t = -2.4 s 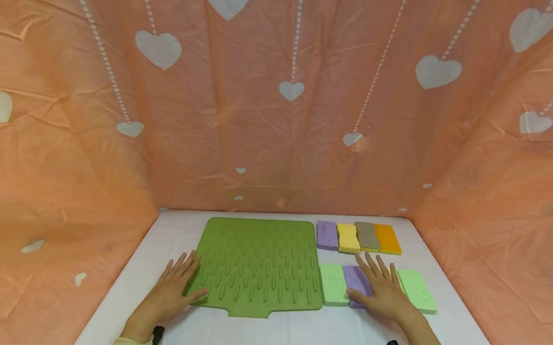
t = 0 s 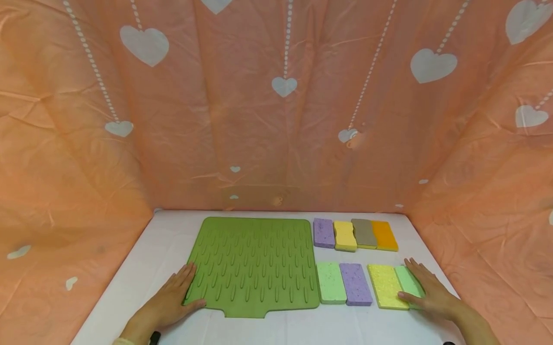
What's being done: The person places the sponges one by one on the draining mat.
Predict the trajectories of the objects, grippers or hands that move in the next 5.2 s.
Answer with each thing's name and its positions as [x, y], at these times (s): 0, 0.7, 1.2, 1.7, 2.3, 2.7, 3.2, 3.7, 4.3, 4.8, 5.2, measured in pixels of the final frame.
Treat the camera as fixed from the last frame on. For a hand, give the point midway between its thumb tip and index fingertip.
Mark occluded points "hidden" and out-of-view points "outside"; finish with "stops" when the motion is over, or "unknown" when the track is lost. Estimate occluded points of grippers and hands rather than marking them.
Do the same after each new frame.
light green sponge: [410, 285] [410, 285] [412, 286] [411, 285] [408, 273] [384, 264] [361, 256] [342, 248] [319, 244] [301, 243] [289, 243]
right hand: [399, 278] [407, 288] [407, 288] [405, 288] [403, 278] [380, 267] [356, 257] [337, 248] [315, 245] [297, 244] [284, 245]

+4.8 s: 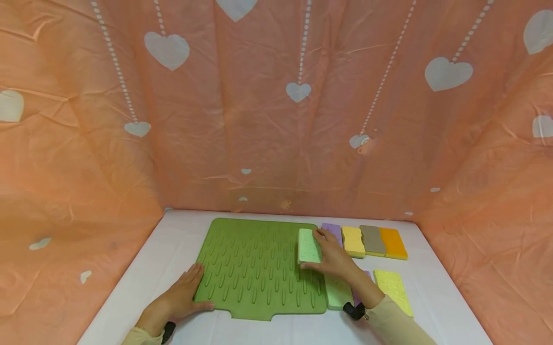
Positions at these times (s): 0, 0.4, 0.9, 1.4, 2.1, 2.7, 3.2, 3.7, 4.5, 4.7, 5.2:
light green sponge: [310, 246] [298, 246] [286, 245] [273, 241] [259, 240] [249, 235] [240, 230] [232, 231] [224, 230] stops
right hand: [305, 248] [292, 248] [280, 247] [267, 243] [253, 241] [244, 235] [235, 230] [228, 232] [221, 231] stops

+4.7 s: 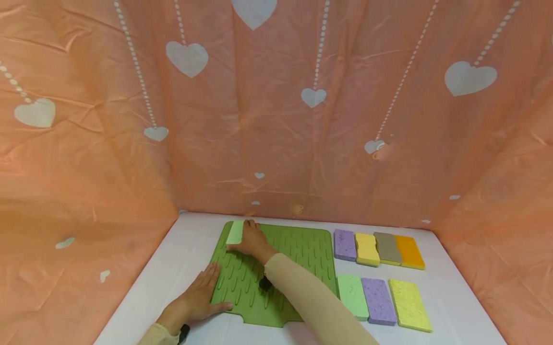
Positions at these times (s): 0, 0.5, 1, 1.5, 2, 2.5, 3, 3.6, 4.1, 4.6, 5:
right hand: [233, 234] [234, 233] [243, 234] [256, 232] [273, 230] [290, 233] [311, 240] [332, 254] [349, 262] [364, 271] [377, 277]

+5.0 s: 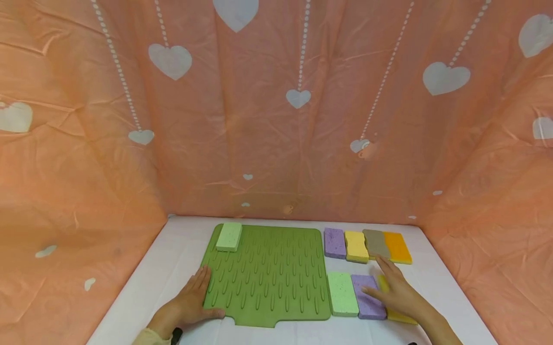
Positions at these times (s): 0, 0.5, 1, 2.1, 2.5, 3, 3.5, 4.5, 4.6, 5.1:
yellow rectangular sponge: [390, 295] [390, 295] [390, 295] [398, 297] [400, 290] [391, 280] [370, 272] [330, 256] [327, 254] [311, 246]
right hand: [366, 273] [384, 283] [392, 296] [392, 299] [394, 293] [386, 281] [366, 273] [328, 255] [324, 254] [309, 248]

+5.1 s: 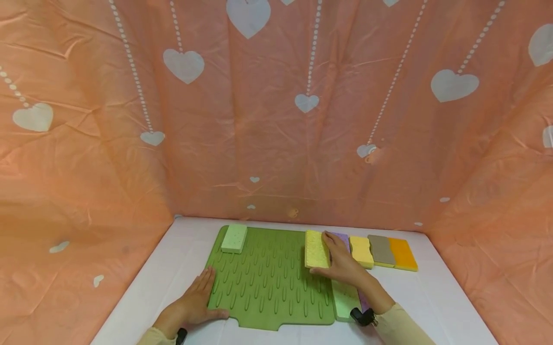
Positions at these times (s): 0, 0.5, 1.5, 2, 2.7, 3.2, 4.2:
yellow rectangular sponge: [317, 249] [303, 245] [278, 240] [267, 242] [258, 241] stops
right hand: [314, 252] [300, 247] [274, 241] [263, 242] [255, 242] [254, 242] [262, 242]

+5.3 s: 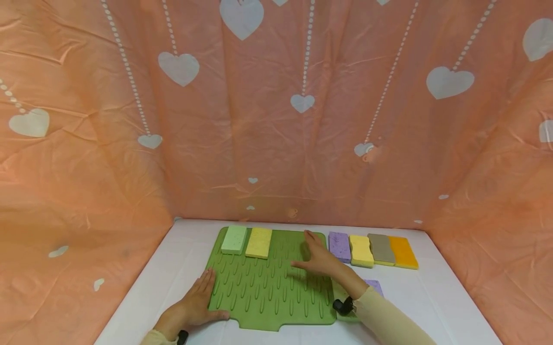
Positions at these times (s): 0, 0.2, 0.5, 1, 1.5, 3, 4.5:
right hand: [295, 247] [302, 247] [313, 250] [331, 261] [346, 279] [370, 302] [372, 293]

